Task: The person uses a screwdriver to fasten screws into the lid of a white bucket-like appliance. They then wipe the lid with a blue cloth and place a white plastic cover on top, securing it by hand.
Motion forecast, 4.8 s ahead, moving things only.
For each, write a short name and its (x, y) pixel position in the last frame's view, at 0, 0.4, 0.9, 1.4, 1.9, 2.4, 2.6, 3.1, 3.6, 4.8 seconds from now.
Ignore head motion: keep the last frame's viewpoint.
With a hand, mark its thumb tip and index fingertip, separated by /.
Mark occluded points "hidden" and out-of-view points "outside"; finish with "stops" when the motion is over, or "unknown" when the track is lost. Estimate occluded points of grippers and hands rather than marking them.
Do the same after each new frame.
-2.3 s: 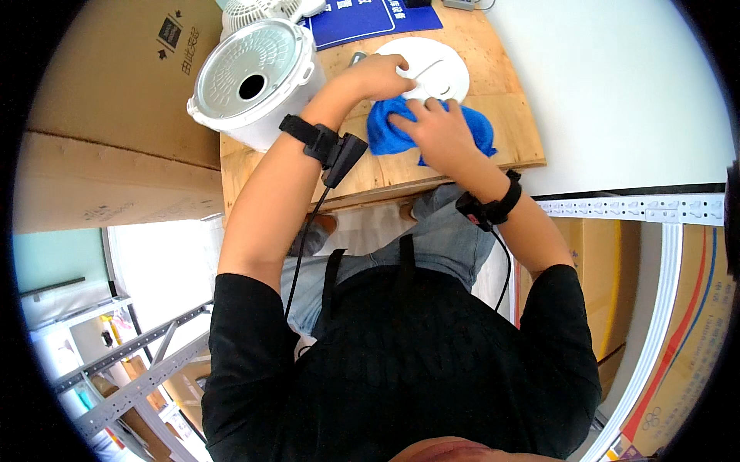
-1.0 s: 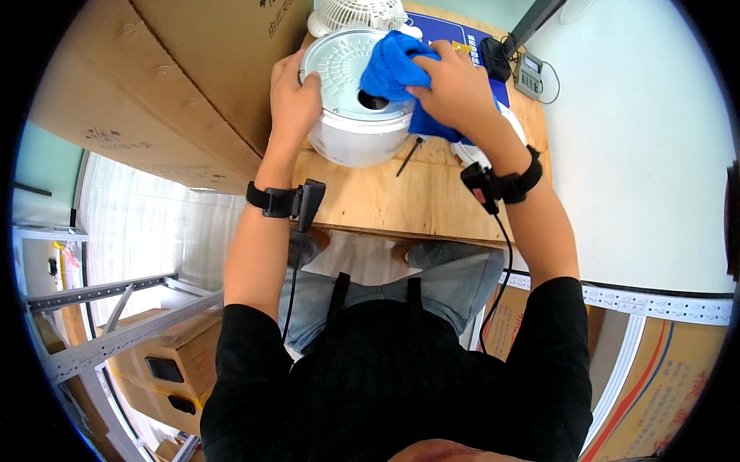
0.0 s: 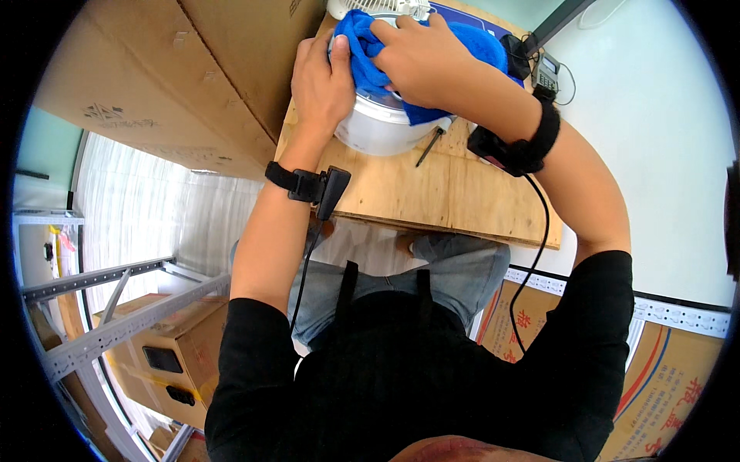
blue cloth: (399, 64) (394, 52) (432, 55) (439, 50) (489, 51) (478, 91) (462, 125) (458, 137) (529, 163) (568, 204)
white rice cooker body: (385, 92) (387, 90) (386, 88) (391, 89) (390, 87) (389, 85) (387, 85) (384, 81) (378, 79) (385, 99)
left hand: (338, 38)/(337, 34) (338, 35)/(338, 42) (336, 39)/(334, 32) (334, 49)/(334, 32) (332, 49)/(333, 31) (334, 49)/(333, 31) (337, 52)/(330, 31) (329, 54)/(325, 32) (319, 56)/(315, 34) (344, 128)/(308, 92)
right hand: (393, 72)/(389, 62) (375, 58)/(370, 40) (411, 76)/(404, 68) (443, 53)/(436, 42) (452, 69)/(458, 64) (477, 95)/(466, 69) (449, 138)/(451, 110) (435, 153)/(434, 132) (501, 169)/(512, 143) (496, 111)/(518, 107)

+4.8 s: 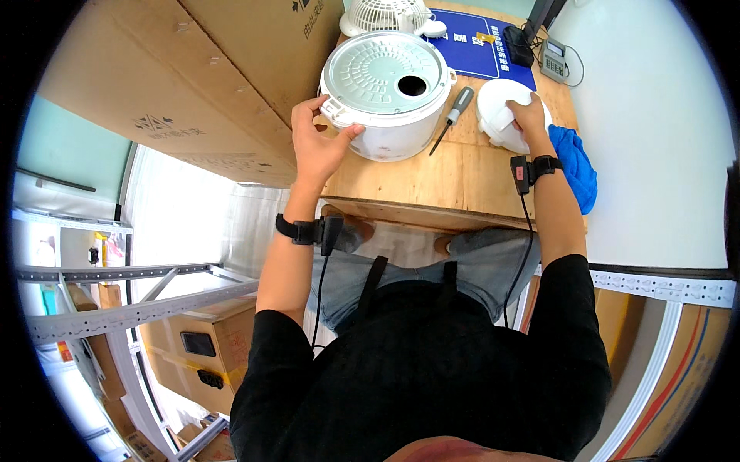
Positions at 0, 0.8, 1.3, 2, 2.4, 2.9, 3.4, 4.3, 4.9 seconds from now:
white plastic lid cover: (511, 114) (428, 65) (404, 72) (418, 73) stops
white rice cooker body: (387, 96) (403, 108) (405, 108) (413, 104) stops
left hand: (355, 124)/(322, 97) (403, 145)/(376, 112) (355, 71)/(334, 55) (372, 75)/(340, 58) (375, 73)/(342, 55) (378, 74)/(342, 53) (377, 77)/(344, 55) (380, 55)/(357, 37) (377, 57)/(362, 39)
right hand: (506, 99)/(529, 95) (440, 48)/(459, 8) (396, 58)/(403, 27) (437, 64)/(460, 42) (441, 62)/(460, 45) (442, 65)/(460, 51) (442, 71)/(464, 51) (432, 40)/(443, 37) (437, 46)/(440, 35)

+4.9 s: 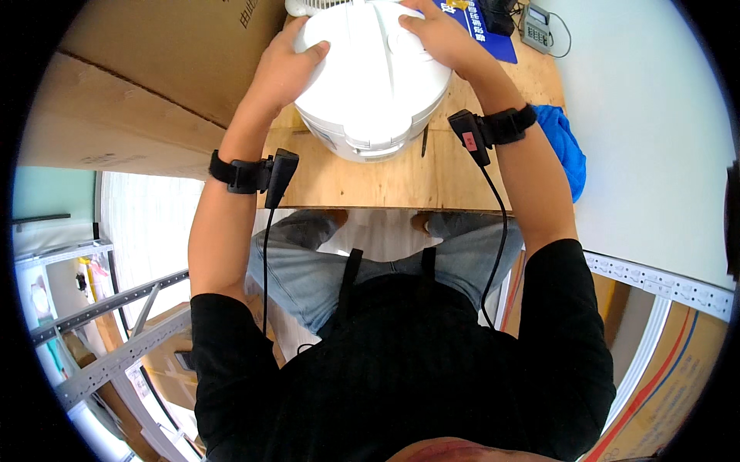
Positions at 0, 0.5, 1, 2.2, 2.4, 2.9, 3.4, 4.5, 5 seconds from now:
left hand: (323, 43)/(305, 21) (335, 52)/(319, 18) (336, 57)/(320, 21) (328, 42)/(312, 16) (338, 30)/(321, 2) (411, 113)/(405, 62) (412, 113)/(413, 65) (492, 164)/(487, 147) (512, 168)/(502, 126)
right hand: (397, 19)/(400, 6) (371, 3)/(388, 10) (370, 2)/(389, 14) (392, 12)/(410, 7) (391, 9)/(415, 1) outside (408, 4)/(407, 20) (558, 147)/(573, 121) (575, 130)/(555, 116)

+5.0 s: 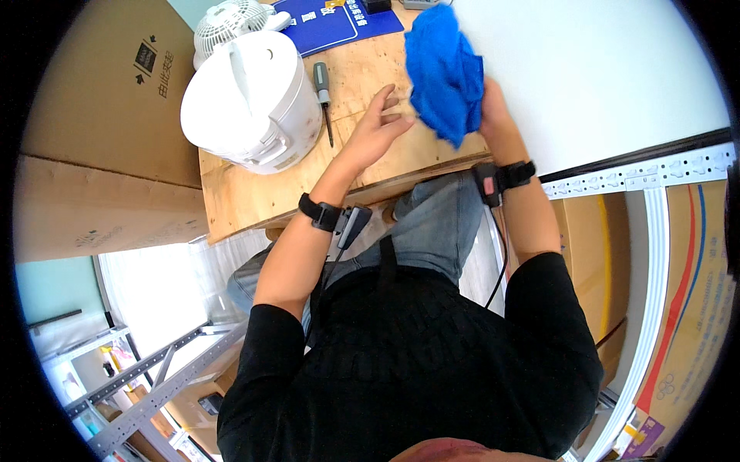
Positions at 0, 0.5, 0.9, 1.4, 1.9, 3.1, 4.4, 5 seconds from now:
white plastic lid cover: (240, 92) (240, 92) (240, 92) (239, 93) (275, 67) (269, 71) (247, 80) (240, 81)
white rice cooker body: (257, 106) (257, 106) (257, 106) (252, 113) (284, 87) (283, 98) (264, 99) (258, 98)
left hand: (412, 123)/(394, 90) (405, 150)/(405, 115) (301, 159)/(300, 142) (228, 137)/(201, 128) (271, 114)/(226, 106) (287, 130)/(243, 120) (275, 128)/(247, 107) (279, 123)/(238, 104)
right hand: (464, 59)/(445, 58) (426, 84)/(455, 58) (448, 80)/(467, 54) (316, 66)/(323, 43) (325, 45)/(331, 36) (318, 47)/(316, 37) (291, 53)/(291, 38) (344, 88)/(356, 76)

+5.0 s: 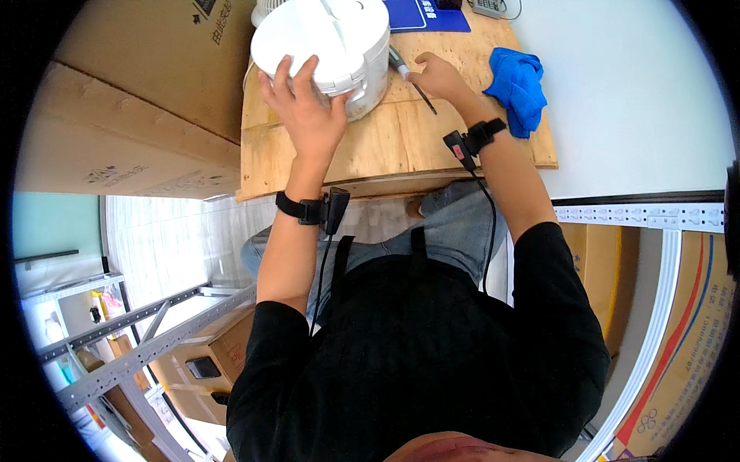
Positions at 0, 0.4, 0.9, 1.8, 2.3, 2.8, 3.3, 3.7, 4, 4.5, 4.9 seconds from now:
gray-handled screwdriver: (409, 77) (411, 71) (546, 91) (574, 95) (470, 114) (375, 131) (362, 144) (388, 142) (395, 140) (420, 115) (422, 114)
small screw: hidden hidden hidden hidden (388, 112) (354, 118) (327, 109) (358, 90) (363, 85) (378, 66) (373, 65)
left hand: (348, 89)/(314, 58) (350, 93)/(321, 55) (433, 87)/(431, 81) (453, 65)/(450, 69) (378, 108)/(387, 108) (349, 113)/(360, 115) (318, 107)/(333, 109) (352, 92)/(365, 91) (359, 88)/(372, 84) (374, 69)/(386, 65) (371, 68)/(383, 66)
right hand: (409, 73)/(421, 65) (406, 71)/(414, 62) (503, 84)/(502, 83) (538, 113)/(538, 110) (497, 110)/(495, 102) (458, 119)/(460, 103) (429, 157)/(432, 134) (444, 164)/(445, 145) (445, 164)/(448, 147) (452, 149)/(460, 131) (443, 152)/(452, 134)

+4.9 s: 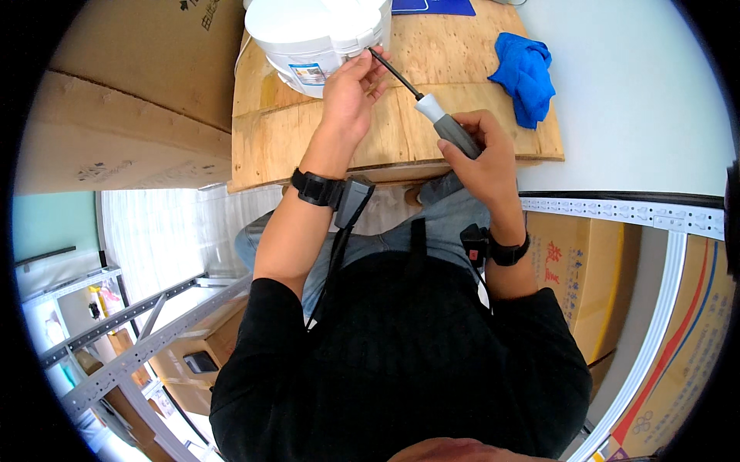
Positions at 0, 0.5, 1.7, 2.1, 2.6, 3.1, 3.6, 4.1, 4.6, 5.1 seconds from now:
white plastic lid cover: (316, 14) (313, 14) outside stops
white rice cooker body: (321, 40) (324, 38) (322, 18) stops
gray-handled screwdriver: (425, 103) (435, 94) (452, 36) stops
left hand: (365, 51)/(380, 49) (337, 44)/(342, 6) (364, 21)/outside stops
right hand: (444, 141)/(454, 122) (458, 124)/(471, 106) (501, 47)/(498, 42) (511, 42)/(505, 34) (512, 39)/(514, 36) (524, 45)/(514, 35) (508, 47)/(508, 39) (500, 52)/(503, 47) (513, 46)/(514, 41) (502, 47)/(505, 43)

